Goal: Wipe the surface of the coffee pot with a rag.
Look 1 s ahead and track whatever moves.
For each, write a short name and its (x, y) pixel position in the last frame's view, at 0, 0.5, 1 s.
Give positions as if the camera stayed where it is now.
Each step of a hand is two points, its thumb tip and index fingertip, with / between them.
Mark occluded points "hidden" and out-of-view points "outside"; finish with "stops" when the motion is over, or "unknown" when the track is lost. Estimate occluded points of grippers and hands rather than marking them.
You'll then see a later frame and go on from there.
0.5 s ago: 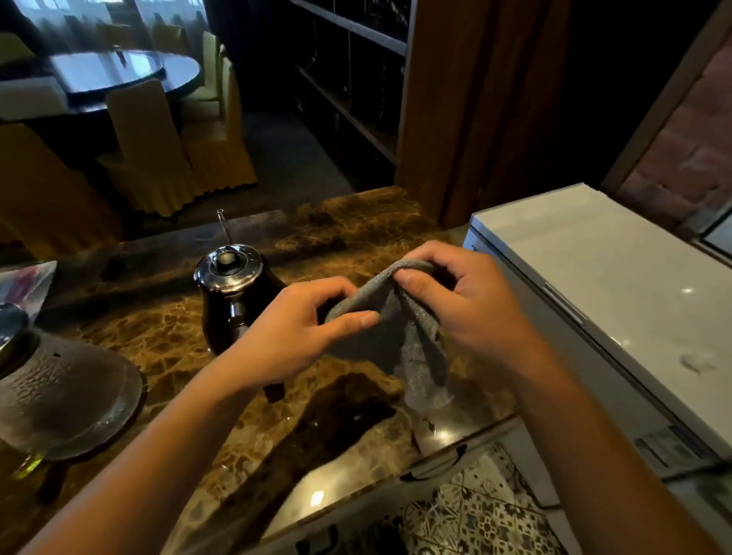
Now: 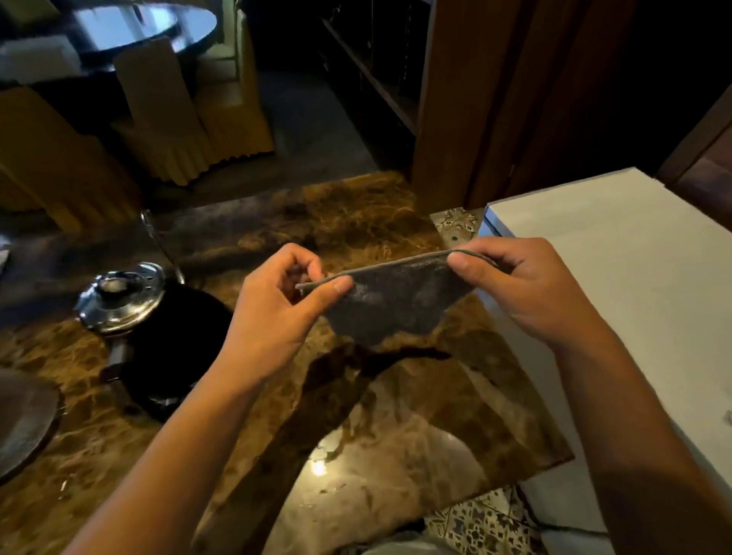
gray square rag: (391, 298) (447, 346) (409, 320)
left hand: (347, 278)/(326, 281) (381, 307)/(377, 298) (373, 296)/(360, 277)
right hand: (454, 257)/(440, 259) (477, 278)/(469, 277) (437, 271)/(433, 251)

